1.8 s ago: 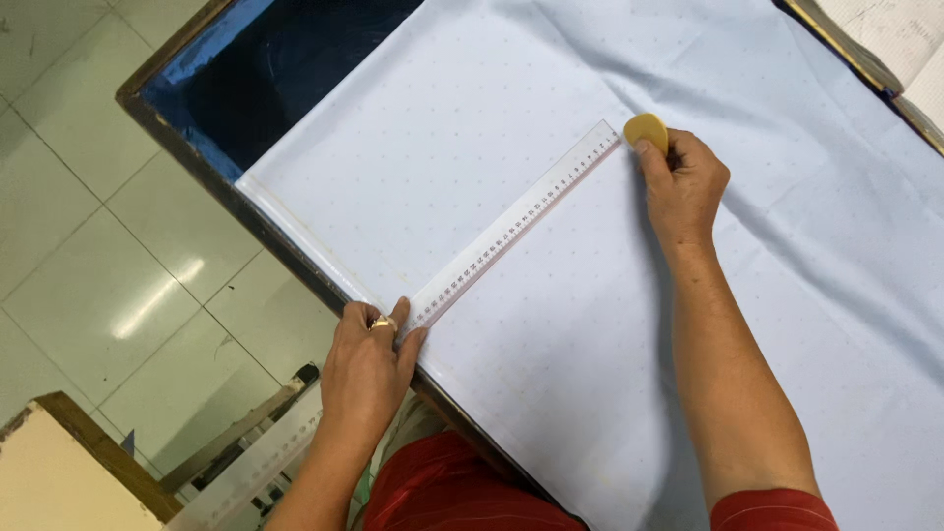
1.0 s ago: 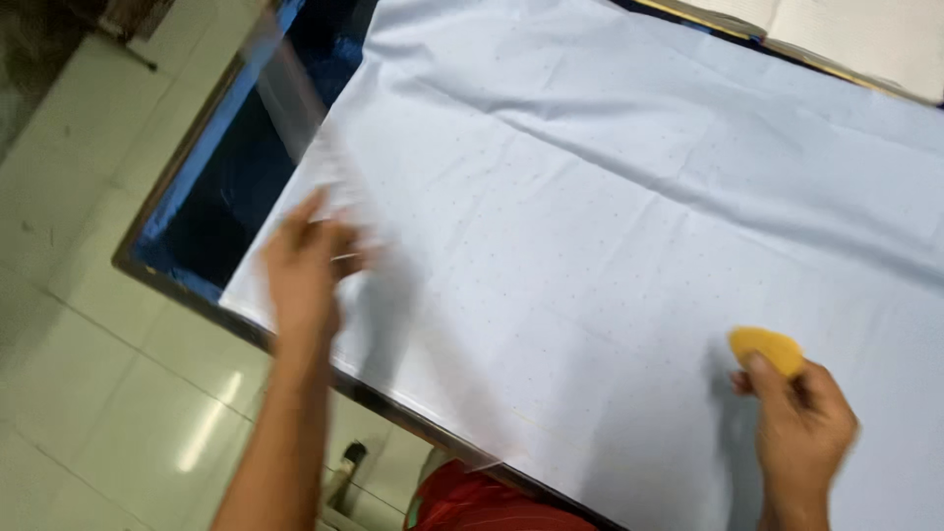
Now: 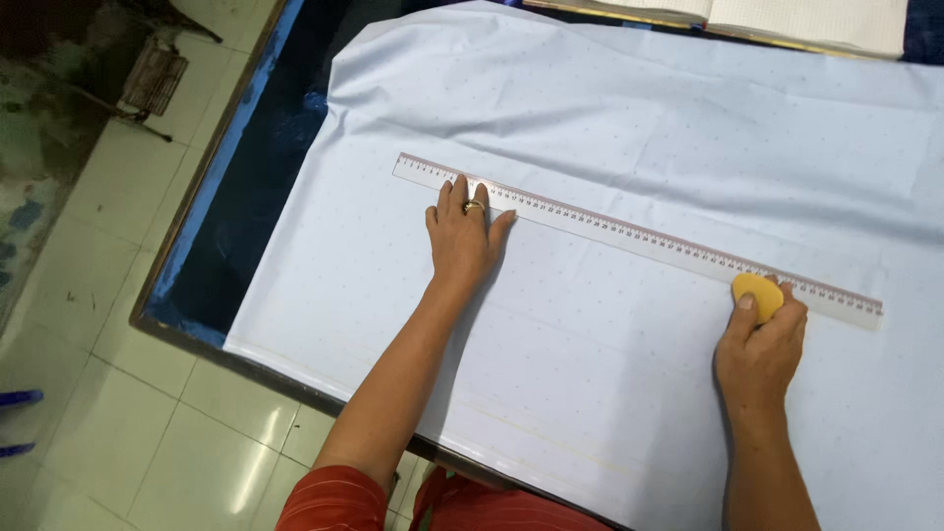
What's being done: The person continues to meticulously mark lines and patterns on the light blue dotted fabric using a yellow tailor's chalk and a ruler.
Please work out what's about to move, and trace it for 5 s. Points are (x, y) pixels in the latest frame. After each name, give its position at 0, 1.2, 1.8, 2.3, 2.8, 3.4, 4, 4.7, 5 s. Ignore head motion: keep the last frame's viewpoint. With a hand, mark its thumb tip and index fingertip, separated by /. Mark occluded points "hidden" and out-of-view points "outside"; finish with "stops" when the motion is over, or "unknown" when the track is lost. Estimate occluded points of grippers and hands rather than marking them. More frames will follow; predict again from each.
long clear plastic ruler: (622, 235) (609, 226) (618, 226) (617, 224) (610, 229) (605, 234) (528, 268) (698, 360) (722, 273)
yellow tailor's chalk: (757, 296) (760, 304) (534, 172) (525, 178) (838, 280) (796, 319) (706, 414) (745, 477) outside
left hand: (509, 220)/(480, 198) (550, 243)/(520, 211) (562, 265)/(546, 220) (561, 261)/(546, 220) (561, 263)/(543, 220) (514, 240)/(547, 220) (498, 253)/(508, 247) (713, 371)/(737, 355) (744, 282)/(778, 277)
right hand: (754, 307)/(770, 308) (754, 311)/(764, 309) (527, 186)/(538, 179) (526, 184)/(532, 187) (854, 289)/(847, 301) (806, 339)/(789, 320) (709, 429)/(695, 426) (748, 496)/(737, 477) outside

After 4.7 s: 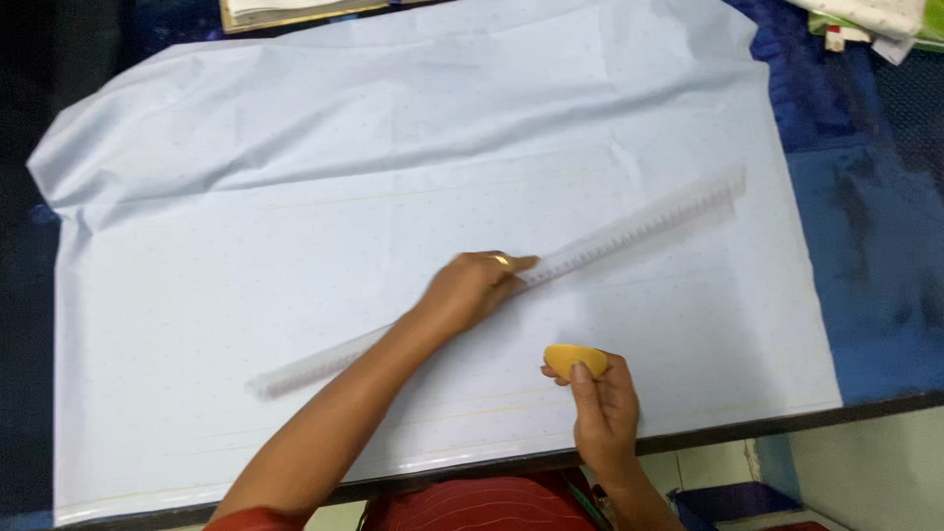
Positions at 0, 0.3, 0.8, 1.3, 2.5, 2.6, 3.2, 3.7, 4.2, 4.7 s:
long clear plastic ruler: (509, 286) (507, 204) (444, 308) (141, 465) (351, 225) (363, 220) (358, 216) (362, 216) (353, 215) (363, 216)
yellow tailor's chalk: (575, 361) (646, 378) (608, 353) (443, 380) (475, 238) (488, 229) (495, 227) (494, 225) (314, 191) (158, 217)
left hand: (522, 289)/(536, 266) (525, 204)/(548, 188) (437, 321)/(447, 311) (140, 459)/(120, 439) (276, 273)/(255, 252) (283, 261)/(269, 246) (298, 262)/(281, 243) (297, 265)/(279, 244) (296, 262)/(281, 240) (300, 267)/(294, 264)
right hand: (580, 376)/(572, 365) (651, 392)/(642, 385) (614, 366)/(606, 358) (446, 393)/(445, 381) (475, 246)/(486, 233) (487, 233)/(501, 228) (495, 235)/(503, 222) (493, 229)/(504, 225) (317, 205)/(322, 200) (167, 223)/(170, 217)

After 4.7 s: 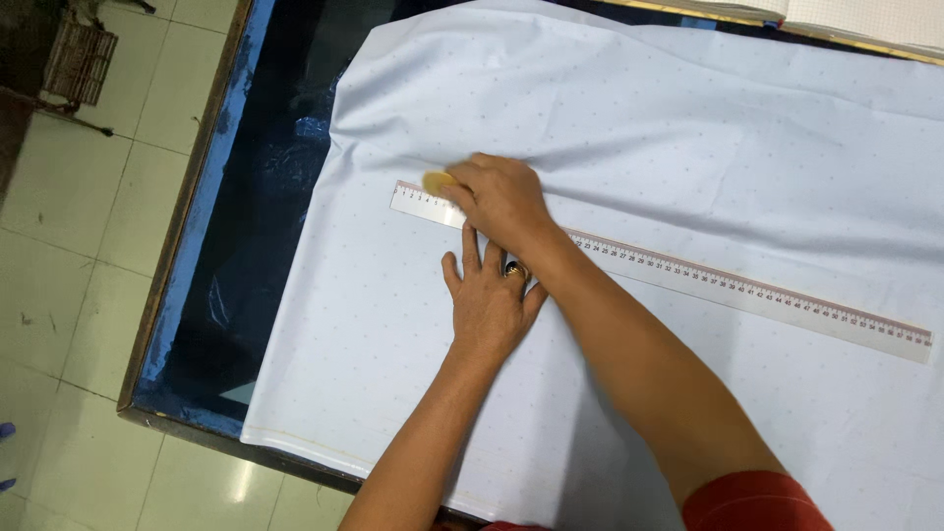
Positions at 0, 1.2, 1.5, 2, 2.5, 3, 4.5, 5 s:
long clear plastic ruler: (640, 264) (645, 272) (646, 340) (690, 423) (694, 436) (762, 461) outside outside
yellow tailor's chalk: (441, 184) (812, 270) (810, 343) (824, 442) (811, 450) (921, 503) outside outside
left hand: (548, 288)/(530, 273) (532, 319)/(519, 303) (375, 341)/(344, 316) (402, 339)/(373, 296) (557, 429)/(592, 404) (645, 430)/(678, 419) outside outside
right hand: (448, 194)/(450, 187) (816, 286)/(819, 298) (819, 364)/(826, 355) (832, 459)/(835, 466) (816, 469)/(816, 466) (927, 527)/(920, 512) outside outside

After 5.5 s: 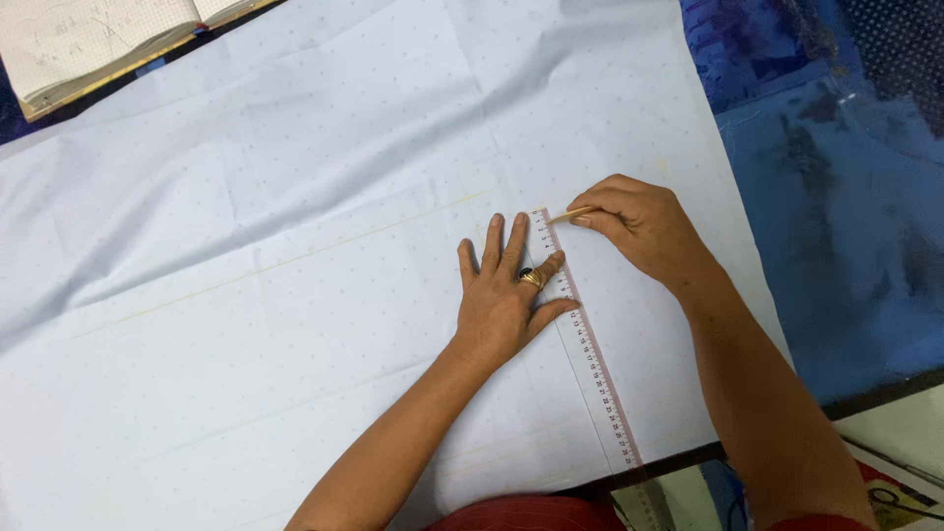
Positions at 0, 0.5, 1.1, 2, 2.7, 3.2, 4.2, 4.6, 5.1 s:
long clear plastic ruler: (622, 465) (624, 464) (629, 478) (534, 504) (533, 504) (532, 498) (514, 517) (468, 509) (681, 459)
yellow tailor's chalk: (572, 214) (573, 216) (557, 229) (537, 347) (497, 260) (494, 253) outside (543, 514) (742, 503)
left hand: (575, 311)/(560, 261) (573, 310)/(560, 259) (546, 322)/(526, 269) (495, 335)/(473, 265) (496, 337)/(465, 286) (483, 337)/(471, 283) (414, 352)/(400, 309) (351, 394)/(285, 326) (638, 284)/(598, 189)
right hand: (580, 217)/(569, 212) (578, 219)/(568, 214) (580, 230)/(564, 232) (540, 360)/(540, 360) (502, 269)/(497, 260) (501, 257)/(492, 250) outside/(586, 529) (547, 528)/(541, 514) (750, 514)/(746, 503)

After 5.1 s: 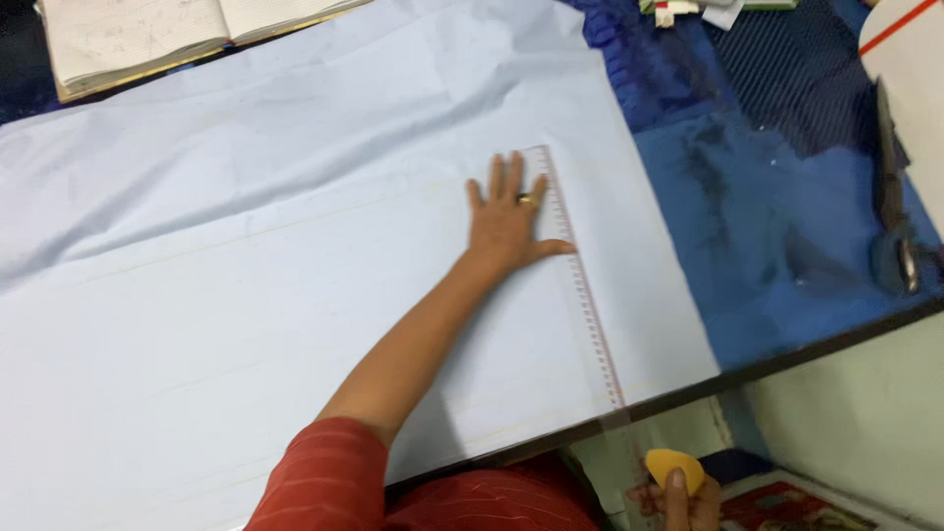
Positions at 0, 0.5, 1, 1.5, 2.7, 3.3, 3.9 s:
long clear plastic ruler: (612, 410) (689, 298) (391, 348) (359, 317) (404, 296) (401, 292) (400, 285)
yellow tailor's chalk: (674, 471) (805, 373) (549, 297) (666, 193) (597, 155) (595, 160) (569, 175)
left hand: (573, 257)/(542, 183) (607, 224)/(548, 186) (382, 357)/(363, 366) (348, 320)/(334, 336) (392, 302)/(374, 325) (388, 299)/(367, 316) (387, 292)/(367, 309)
right hand: (679, 476)/(679, 474) (808, 385)/(798, 383) (561, 305)/(554, 302) (667, 203)/(671, 204) (602, 157)/(598, 154) (600, 161)/(596, 159) (576, 178)/(572, 174)

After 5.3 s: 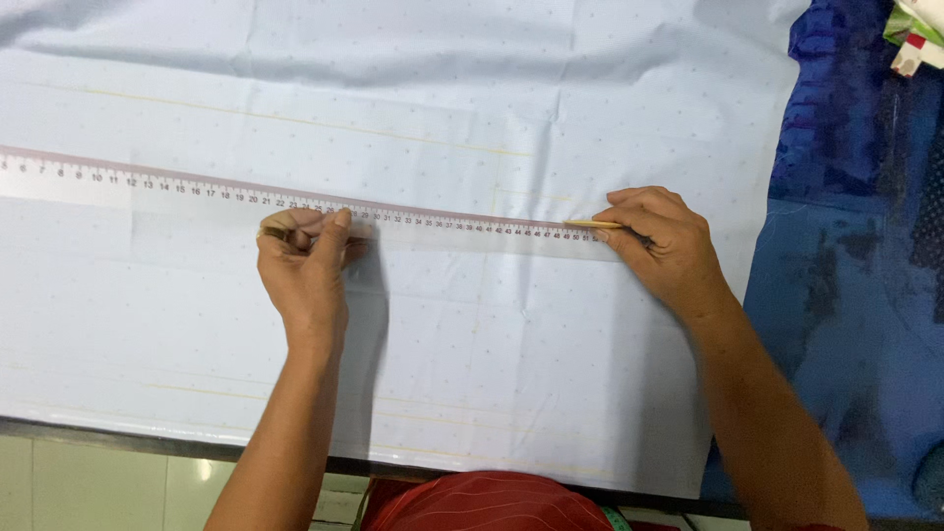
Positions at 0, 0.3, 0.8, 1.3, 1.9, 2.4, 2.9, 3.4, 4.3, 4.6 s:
long clear plastic ruler: (369, 221) (371, 206) (368, 172) (379, 140) (403, 87) (435, 69) (469, 56) (51, 102) (624, 378) (702, 439)
yellow tailor's chalk: (594, 224) (580, 222) (566, 222) (546, 215) (533, 207) (520, 190) (519, 169) (746, 214) (830, 434) (869, 463)
left hand: (346, 219)/(320, 223) (350, 201)/(322, 205) (346, 164)/(320, 166) (358, 127)/(334, 127) (393, 74)/(366, 68) (432, 48)/(405, 35) (471, 35)/(445, 5) (90, 141)/(76, 105) (643, 390)/(638, 379) (693, 448)/(703, 431)
right hand: (598, 234)/(597, 225) (585, 236)/(583, 227) (568, 236)/(565, 226) (547, 228)/(548, 217) (529, 222)/(531, 212) (517, 202)/(524, 204) (512, 176)/(522, 196) (725, 223)/(729, 233) (814, 450)/(822, 447) (851, 472)/(859, 464)

